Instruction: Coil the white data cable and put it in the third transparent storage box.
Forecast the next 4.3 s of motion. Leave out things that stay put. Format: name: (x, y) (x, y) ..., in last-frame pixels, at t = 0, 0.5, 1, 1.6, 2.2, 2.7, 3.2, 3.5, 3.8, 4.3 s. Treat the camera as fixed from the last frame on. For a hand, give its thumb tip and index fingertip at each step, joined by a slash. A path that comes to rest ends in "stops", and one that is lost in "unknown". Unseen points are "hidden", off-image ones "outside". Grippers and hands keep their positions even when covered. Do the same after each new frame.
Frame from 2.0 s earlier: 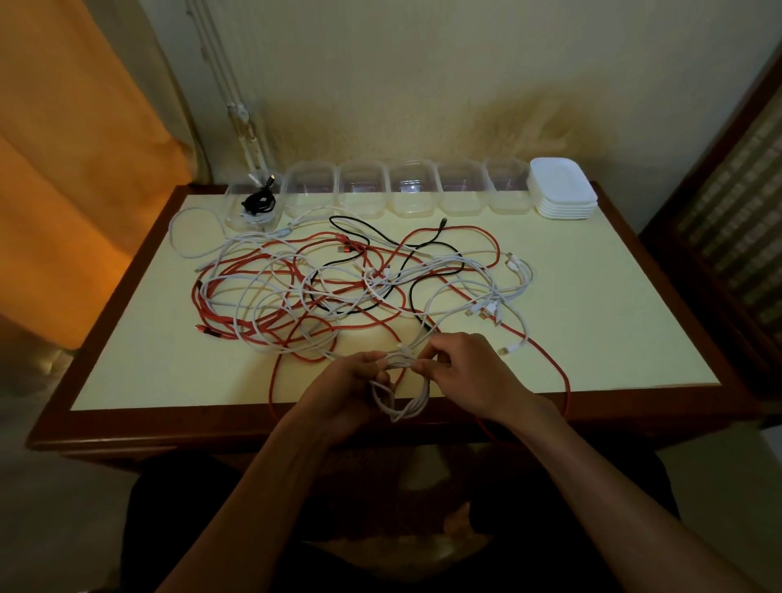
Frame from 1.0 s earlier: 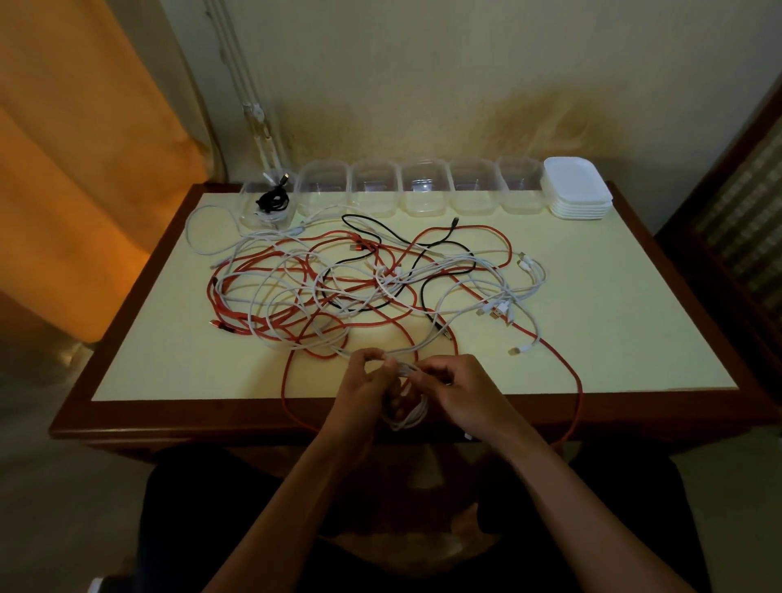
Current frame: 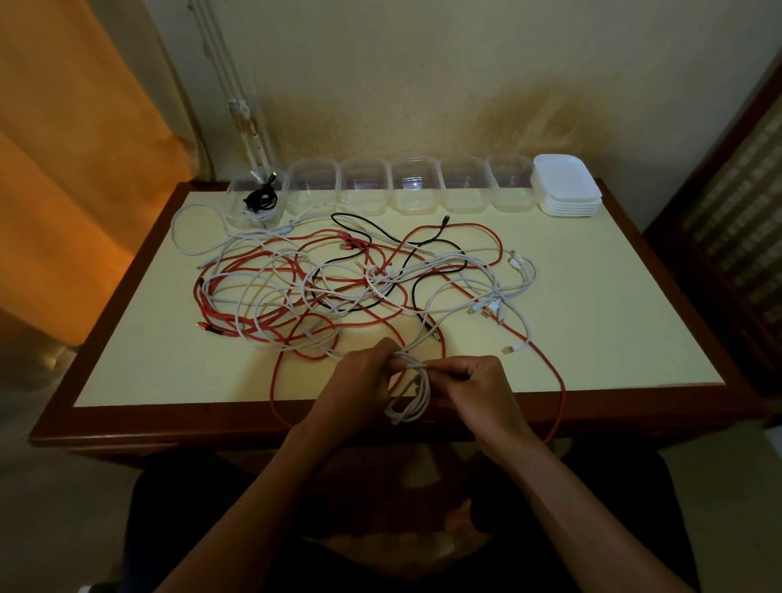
white data cable: (411, 388) (411, 387) (414, 363) (409, 363) (414, 358) (406, 338) (390, 349) (387, 337) (369, 349) (390, 357)
left hand: (400, 360)/(403, 359) (412, 357)/(420, 339) (403, 380)/(377, 337) (401, 386)/(387, 374) (376, 373)/(357, 351) (351, 355)/(371, 357) (354, 342)/(362, 346) (351, 358)/(360, 358) (375, 383)/(390, 362) (380, 372)/(387, 359)
right hand: (427, 371)/(415, 363) (421, 366)/(406, 348) (426, 363)/(423, 345) (419, 363)/(418, 349) (420, 369)/(421, 356) (424, 346)/(433, 330) (407, 354)/(418, 334) (408, 342)/(413, 331) (395, 345)/(392, 332) (409, 361)/(414, 346)

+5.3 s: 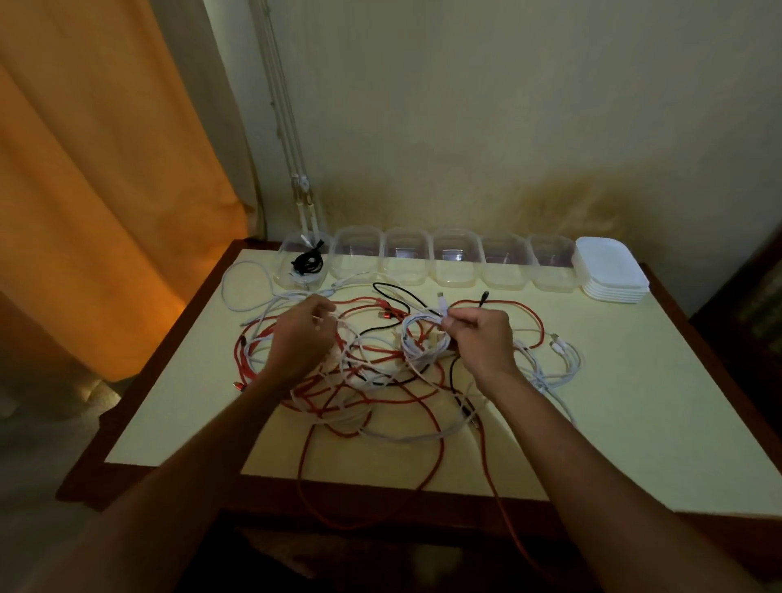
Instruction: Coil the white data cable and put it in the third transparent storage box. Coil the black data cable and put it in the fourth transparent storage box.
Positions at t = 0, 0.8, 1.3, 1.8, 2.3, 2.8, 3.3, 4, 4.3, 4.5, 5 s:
white data cable: (424, 335) (350, 239) (356, 262) stops
black data cable: (393, 312) (393, 312) (393, 312) (401, 315) (396, 245) (403, 224) (462, 371) (354, 341) (355, 335) (364, 325) (430, 316)
left hand: (332, 314)/(335, 305) (319, 325)/(306, 311) (317, 325)/(305, 313) (320, 326)/(307, 312) (386, 275)/(368, 260) (404, 155)/(420, 162) (428, 380)/(440, 377) (342, 393)/(333, 381) (347, 365)/(349, 379) (357, 345)/(347, 361) (421, 315)/(436, 322)
right hand: (443, 321)/(446, 313) (361, 224)/(356, 222) (355, 241)/(349, 240) (405, 298)/(403, 295) (422, 202)/(419, 210) (540, 172)/(522, 153) (510, 473)/(501, 448) (467, 433)/(461, 415) (449, 382)/(443, 376) (429, 358)/(421, 350) (412, 288)/(421, 289)

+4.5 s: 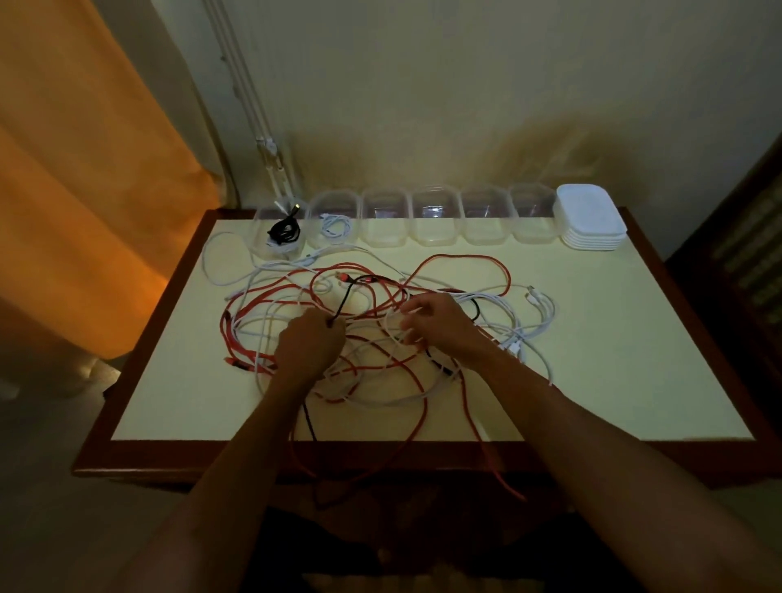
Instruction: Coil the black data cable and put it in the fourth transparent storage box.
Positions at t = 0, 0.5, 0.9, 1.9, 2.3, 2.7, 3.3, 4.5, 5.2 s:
black data cable: (346, 293) (410, 281) (414, 218) (521, 416) (529, 482) (486, 457) (455, 433) (415, 437) (441, 437)
left hand: (340, 315)/(331, 330) (397, 286)/(412, 291) (344, 272)/(358, 287) (423, 427)/(432, 430) (452, 479)/(466, 497) (411, 427)/(405, 455) (433, 501)/(459, 467) (414, 428)/(428, 421) (443, 436)/(458, 456)
right hand: (409, 322)/(402, 315) (389, 255)/(399, 255) (461, 160)/(473, 185) (517, 295)/(478, 360) (484, 383)/(446, 426) (477, 449)/(458, 454) (476, 424)/(470, 441) (440, 449)/(433, 448) (457, 409)/(445, 418)

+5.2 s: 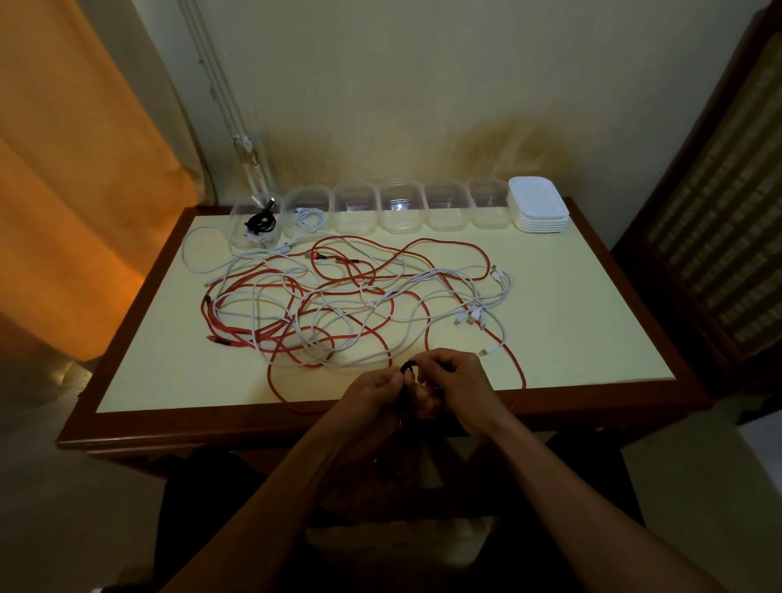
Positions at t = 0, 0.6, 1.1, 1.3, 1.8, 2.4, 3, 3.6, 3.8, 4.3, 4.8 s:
black data cable: (407, 385) (366, 387) (398, 382) (396, 382) (365, 379) (403, 384) (369, 373) (404, 387) (404, 385) (366, 377) (383, 395)
left hand: (405, 376)/(418, 388) (345, 334)/(381, 360) (394, 389)/(410, 404) (394, 388)/(408, 401) (344, 331)/(383, 361) (402, 370)/(410, 400) (362, 327)/(389, 349) (392, 359)/(397, 391) (387, 356)/(395, 381) (361, 339)/(379, 344) (388, 350)/(395, 404)
right hand: (419, 356)/(408, 365) (399, 405)/(382, 413) (412, 354)/(404, 370) (409, 354)/(401, 367) (391, 430)/(380, 436) (427, 337)/(413, 358) (389, 424)/(374, 428) (419, 356)/(412, 372) (412, 366)/(397, 375) (384, 426)/(383, 437) (386, 387)/(383, 390)

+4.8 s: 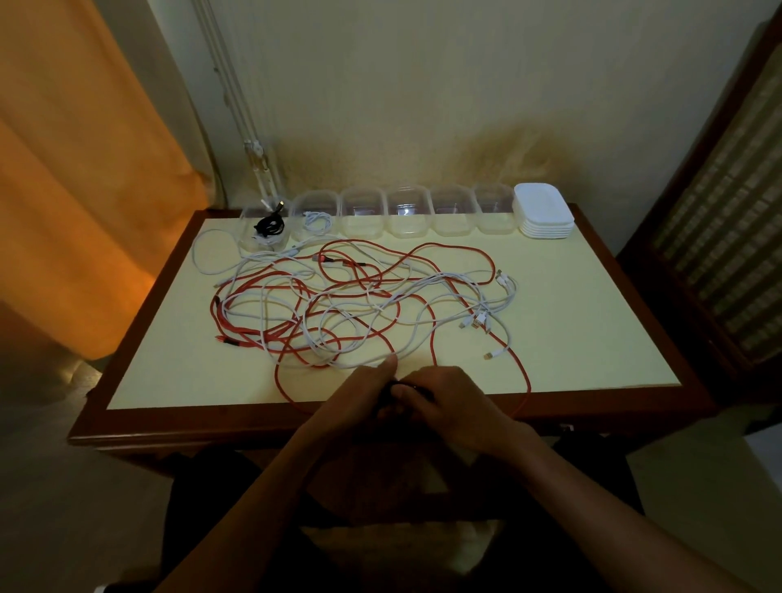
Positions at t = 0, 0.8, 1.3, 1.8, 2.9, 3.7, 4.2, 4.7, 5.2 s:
black data cable: (390, 395) (396, 379) (415, 357) (403, 374) (390, 378) (392, 401) (399, 397) (398, 383) (405, 380)
left hand: (395, 350)/(402, 405) (377, 364)/(381, 383) (390, 329)/(402, 357) (380, 346)/(383, 371) (382, 369)/(372, 356) (384, 402)/(382, 379) (387, 390)/(386, 387) (387, 370)/(389, 370) (394, 370)/(391, 361)
right hand: (392, 387)/(390, 390) (418, 358)/(410, 360) (420, 366)/(410, 366) (419, 351)/(410, 338) (422, 362)/(416, 360) (421, 361)/(416, 374) (436, 351)/(428, 360) (416, 368)/(406, 352) (434, 367)/(421, 376)

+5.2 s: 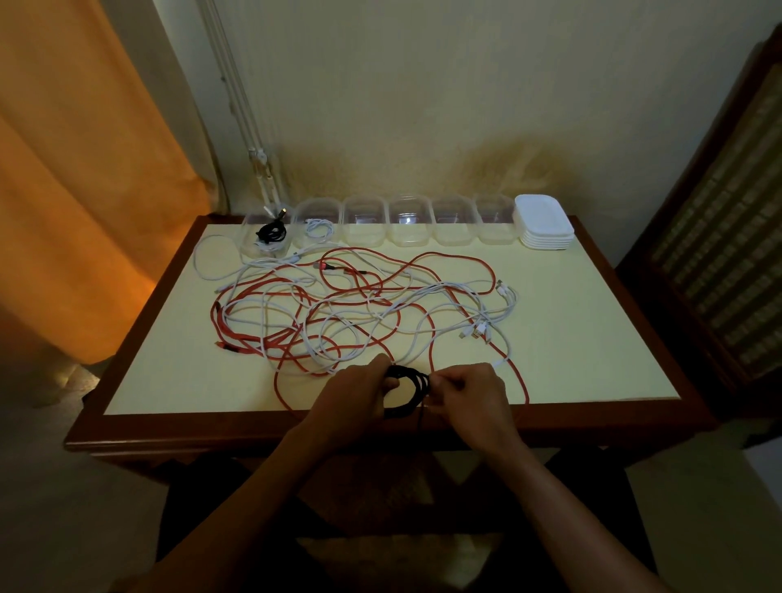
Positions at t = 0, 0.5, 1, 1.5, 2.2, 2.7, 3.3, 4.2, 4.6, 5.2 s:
black data cable: (406, 390) (410, 403) (399, 393) (419, 387) (406, 389) (385, 415) (383, 406) (391, 401) (388, 395) (380, 391)
left hand: (394, 380)/(391, 370) (405, 401)/(402, 363) (403, 390)/(400, 405) (377, 376)/(367, 361) (381, 417)/(395, 404) (368, 395)/(386, 393) (375, 379)/(383, 385) (375, 385)/(388, 395) (376, 374)/(382, 379) (367, 371)/(374, 377)
right hand: (435, 378)/(422, 386) (421, 394)/(404, 389) (422, 396)/(420, 371) (437, 403)/(427, 390) (432, 396)/(416, 386) (411, 413)/(403, 396) (392, 410)/(397, 414) (405, 403)/(399, 394) (399, 391)/(385, 396) (392, 378)/(392, 381)

